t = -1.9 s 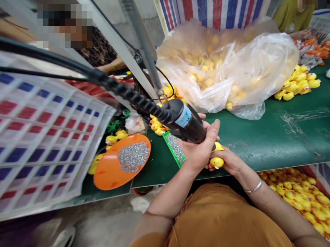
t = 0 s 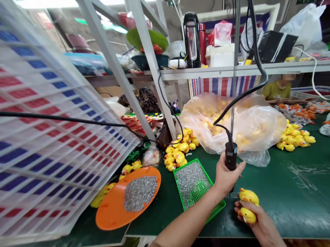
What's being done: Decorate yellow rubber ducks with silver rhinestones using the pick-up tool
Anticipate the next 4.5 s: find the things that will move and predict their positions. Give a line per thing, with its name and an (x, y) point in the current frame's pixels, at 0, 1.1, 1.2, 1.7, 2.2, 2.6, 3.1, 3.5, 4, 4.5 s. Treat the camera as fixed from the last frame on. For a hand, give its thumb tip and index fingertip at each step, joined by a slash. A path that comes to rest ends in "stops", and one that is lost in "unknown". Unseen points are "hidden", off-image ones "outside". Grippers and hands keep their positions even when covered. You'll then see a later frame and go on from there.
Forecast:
black electric screwdriver: (231, 160) (236, 156) (236, 156) (236, 156) (236, 156) (236, 156) (236, 156) (236, 156) (222, 157) (196, 161)
yellow toy duck: (249, 205) (248, 174) (249, 173) (251, 174) (250, 173) (252, 173) (252, 175) (247, 173) (242, 177) (225, 194)
thin black cable: (106, 123) (106, 123) (106, 123) (110, 126) (120, 126) (112, 127) (148, 135) stops
left hand: (247, 163)/(235, 161) (209, 135)/(206, 127) (197, 124)/(193, 117) (113, 109)/(118, 106) (119, 115)/(131, 118) (123, 111)/(152, 112) (135, 158)/(150, 138) (201, 176)/(203, 161) (230, 166)/(227, 158) (211, 163)/(205, 160)
right hand: (239, 199)/(238, 200) (239, 175)/(237, 162) (240, 174)/(238, 162) (242, 173)/(239, 166) (242, 175)/(240, 165) (243, 175)/(243, 172) (243, 177)/(244, 174) (238, 176)/(238, 171) (235, 181)/(231, 165) (224, 201)/(224, 187)

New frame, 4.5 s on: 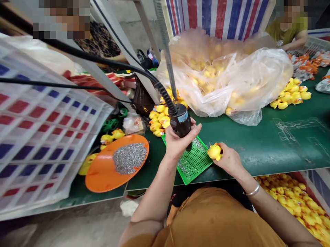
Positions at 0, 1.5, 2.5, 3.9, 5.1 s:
black electric screwdriver: (182, 125) (193, 130) (197, 125) (195, 139) (203, 123)
yellow toy duck: (215, 152) (236, 148) (232, 151) (227, 146) (221, 145)
left hand: (202, 127)/(194, 124) (212, 129)/(205, 125) (212, 122)/(206, 120) (222, 136)/(213, 128) (231, 122)/(217, 125)
right hand: (214, 157)/(215, 146) (232, 147)/(227, 141) (225, 151)/(226, 148) (218, 143)/(220, 143) (211, 143)/(213, 140)

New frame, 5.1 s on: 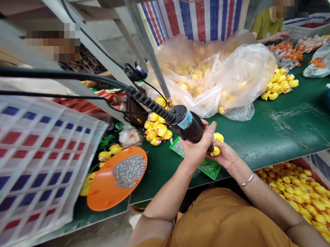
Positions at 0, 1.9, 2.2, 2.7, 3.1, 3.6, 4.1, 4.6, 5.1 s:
black electric screwdriver: (190, 126) (206, 125) (200, 123) (181, 114) (177, 115) (172, 115) (171, 109) (179, 116) (181, 122)
yellow toy duck: hidden hidden hidden hidden hidden hidden hidden (256, 120) (239, 134)
left hand: (216, 121)/(206, 126) (224, 123)/(213, 123) (219, 123)/(209, 123) (199, 112)/(193, 113) (195, 113)/(190, 115) (189, 111)/(184, 112) (188, 106)/(182, 108) (196, 113)/(190, 113) (198, 119)/(193, 119)

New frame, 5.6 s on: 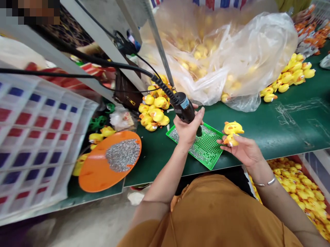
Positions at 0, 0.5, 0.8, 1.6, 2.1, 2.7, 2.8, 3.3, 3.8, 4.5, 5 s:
black electric screwdriver: (186, 111) (189, 112) (160, 109) (173, 113) (189, 103) (173, 106) (162, 103) (188, 112) (178, 109) (168, 120) (181, 112)
yellow toy duck: (233, 132) (225, 136) (222, 133) (220, 130) (218, 129) (222, 122) (226, 122) (229, 133) (226, 134) (220, 135) (219, 135)
left hand: (205, 107)/(198, 107) (208, 108)/(199, 109) (197, 99)/(187, 100) (210, 102)/(198, 103) (221, 97)/(209, 103) (205, 95)/(193, 98) (196, 93)/(188, 96) (206, 106)/(198, 106) (201, 103)/(193, 103) (209, 104)/(196, 103) (215, 103)/(203, 101)
right hand: (235, 132)/(227, 131) (219, 139)/(217, 132) (214, 129)/(215, 128) (211, 127)/(214, 123) (208, 127)/(211, 125) (212, 122)/(217, 119) (216, 120)/(221, 118) (218, 130)/(220, 127) (216, 133)/(216, 126) (210, 136)/(211, 134) (208, 135)/(210, 134)

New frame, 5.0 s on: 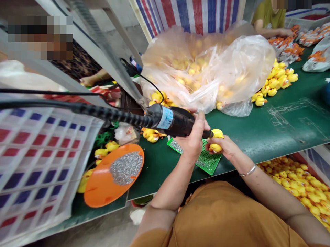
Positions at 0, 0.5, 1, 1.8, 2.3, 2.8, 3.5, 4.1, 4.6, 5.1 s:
black electric screwdriver: (177, 121) (179, 117) (177, 120) (159, 112) (188, 108) (196, 112) (200, 110) (187, 106) (200, 109) (208, 107)
yellow toy duck: (217, 140) (214, 142) (212, 141) (221, 141) hidden hidden hidden (255, 54) (216, 125) (221, 119)
thin black cable: (88, 94) (88, 94) (88, 94) (88, 94) (88, 94) (88, 94) (88, 94) (88, 94) (88, 94) (56, 126)
left hand: (203, 112)/(195, 111) (204, 108)/(196, 113) (204, 110)/(194, 112) (184, 102)/(177, 105) (204, 106)/(196, 107) (209, 112)/(202, 112) (217, 110)/(208, 111) (204, 104)/(197, 105) (211, 107)/(206, 108) (49, 56)/(55, 51)
right hand: (206, 141)/(208, 140) (204, 143)/(205, 143) (202, 143)/(204, 141) (210, 143)/(212, 137) (202, 117)/(209, 58) unknown

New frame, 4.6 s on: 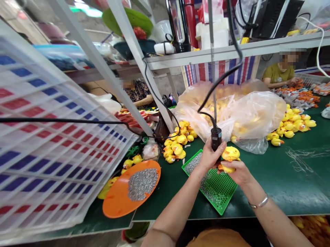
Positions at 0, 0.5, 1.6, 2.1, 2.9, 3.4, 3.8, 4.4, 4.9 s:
black electric screwdriver: (217, 142) (224, 143) stops
yellow toy duck: (230, 158) (234, 154) (237, 158) (238, 156) (236, 154) (239, 151) (240, 153) (237, 152) (234, 150)
white power bank: (164, 49) (164, 49) (164, 49) (164, 49) (164, 49) (166, 47) (155, 29) (84, 5) (106, 41)
thin black cable: (111, 123) (125, 141) (118, 121) (98, 112) (133, 116) (133, 116) (134, 118) (99, 146) (98, 143)
left hand: (226, 142)/(222, 142) (151, 110)/(147, 103) (106, 115)/(108, 109) (64, 109)/(80, 103) (168, 57)/(159, 36) (170, 55)/(164, 42) (164, 46)/(152, 23) (95, 33)/outside (119, 50)/(103, 34)
right hand: (221, 163)/(219, 157) (225, 158)/(223, 158) (228, 161)/(224, 160) (229, 161)/(225, 164) (227, 157)/(224, 159) (231, 155)/(228, 157) (231, 156)/(227, 159) (229, 155)/(225, 157) (227, 152)/(223, 155)

